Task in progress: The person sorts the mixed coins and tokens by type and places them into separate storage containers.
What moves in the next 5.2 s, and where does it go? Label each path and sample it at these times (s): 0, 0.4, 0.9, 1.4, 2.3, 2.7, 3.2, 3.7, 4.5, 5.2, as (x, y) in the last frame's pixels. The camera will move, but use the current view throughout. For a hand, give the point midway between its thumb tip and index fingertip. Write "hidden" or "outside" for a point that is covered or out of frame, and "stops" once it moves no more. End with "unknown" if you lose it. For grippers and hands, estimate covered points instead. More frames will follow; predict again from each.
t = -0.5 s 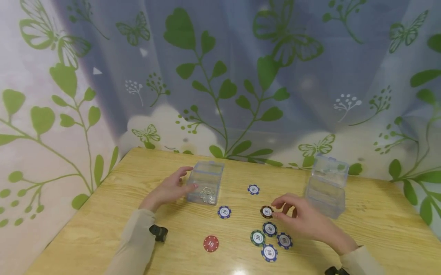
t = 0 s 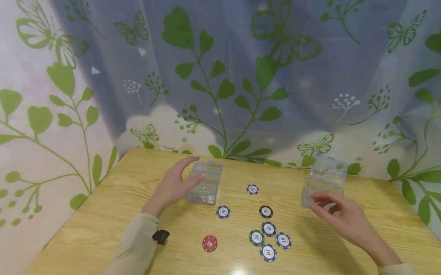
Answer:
clear plastic hinged box (larger): (325, 186) (325, 186) (325, 186) (324, 188) (324, 190) (321, 193) stops
red poker chip: (209, 244) (209, 244) (209, 244) (209, 244) (209, 244) (210, 243) (211, 242) (211, 241) (215, 236) (229, 221)
left hand: (203, 165) (224, 176) (243, 198) (230, 225) (210, 241) (209, 241) (210, 240) (211, 239) (214, 232) (226, 216)
right hand: (306, 199) (327, 187) (331, 190) (333, 190) (334, 192) (331, 197) stops

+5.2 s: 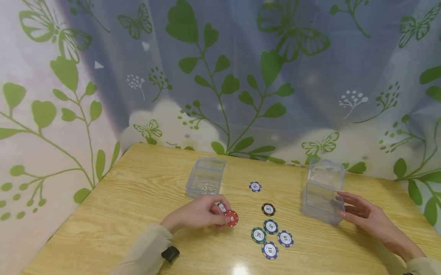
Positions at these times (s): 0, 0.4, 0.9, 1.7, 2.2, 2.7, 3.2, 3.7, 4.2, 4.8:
clear plastic hinged box (larger): (323, 194) (321, 196) (317, 197) (308, 195) stops
red poker chip: (231, 218) (249, 210) (266, 203) (285, 193) (296, 194) (298, 198) (296, 200) stops
left hand: (229, 213) (246, 205) (262, 198) (280, 191) (290, 190) (294, 192) (292, 193) (269, 200) (267, 206) (264, 208)
right hand: (333, 198) (331, 199) (328, 200) (318, 199) stops

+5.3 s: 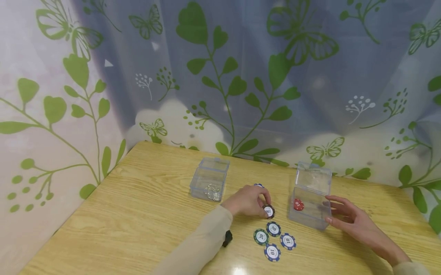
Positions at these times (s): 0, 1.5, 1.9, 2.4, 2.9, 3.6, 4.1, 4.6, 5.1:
black poker chip: (269, 212) (276, 192) (285, 193) (300, 196) (306, 197) (303, 204) (298, 214) stops
left hand: (266, 208) (271, 186) (279, 186) (295, 190) (302, 191) (301, 193) (287, 190) (269, 214) (260, 230)

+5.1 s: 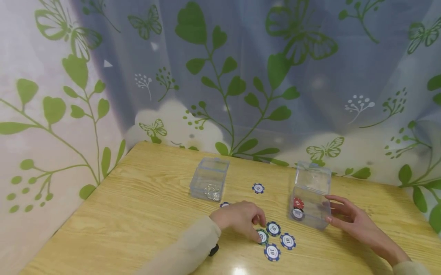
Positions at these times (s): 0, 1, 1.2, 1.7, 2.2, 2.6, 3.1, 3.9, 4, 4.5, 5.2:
green poker chip: (262, 236) (260, 223) (261, 221) (262, 220) (264, 218) (265, 216) (270, 210) (287, 196) (291, 196) (305, 196) (308, 200)
left hand: (260, 230) (259, 221) (258, 220) (261, 217) (261, 212) (262, 208) (265, 204) (281, 190) (284, 190) (298, 190) (302, 193)

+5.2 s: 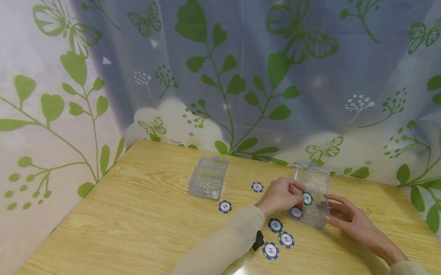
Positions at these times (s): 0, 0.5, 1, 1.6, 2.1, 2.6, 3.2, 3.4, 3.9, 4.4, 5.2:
green poker chip: (307, 199) (304, 215) stops
dark navy 50 poker chip: (275, 225) (275, 225) (275, 225) (275, 225) (275, 225) (276, 225) (273, 225) (273, 224) (273, 222) (273, 214) (283, 198)
left hand: (301, 193) (301, 193) (300, 193) (274, 213) (273, 220) (274, 223) (271, 222) (270, 221) (269, 217) (270, 208) (278, 193)

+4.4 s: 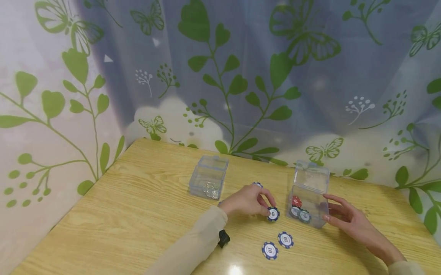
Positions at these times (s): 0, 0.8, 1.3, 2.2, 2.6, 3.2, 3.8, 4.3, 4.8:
dark navy 50 poker chip: (273, 214) (283, 199) (297, 194) (301, 196) (307, 199) (311, 214) stops
left hand: (269, 208) (278, 193) (292, 190) (298, 192) (303, 193) (304, 193) (280, 227) (269, 247) (270, 241)

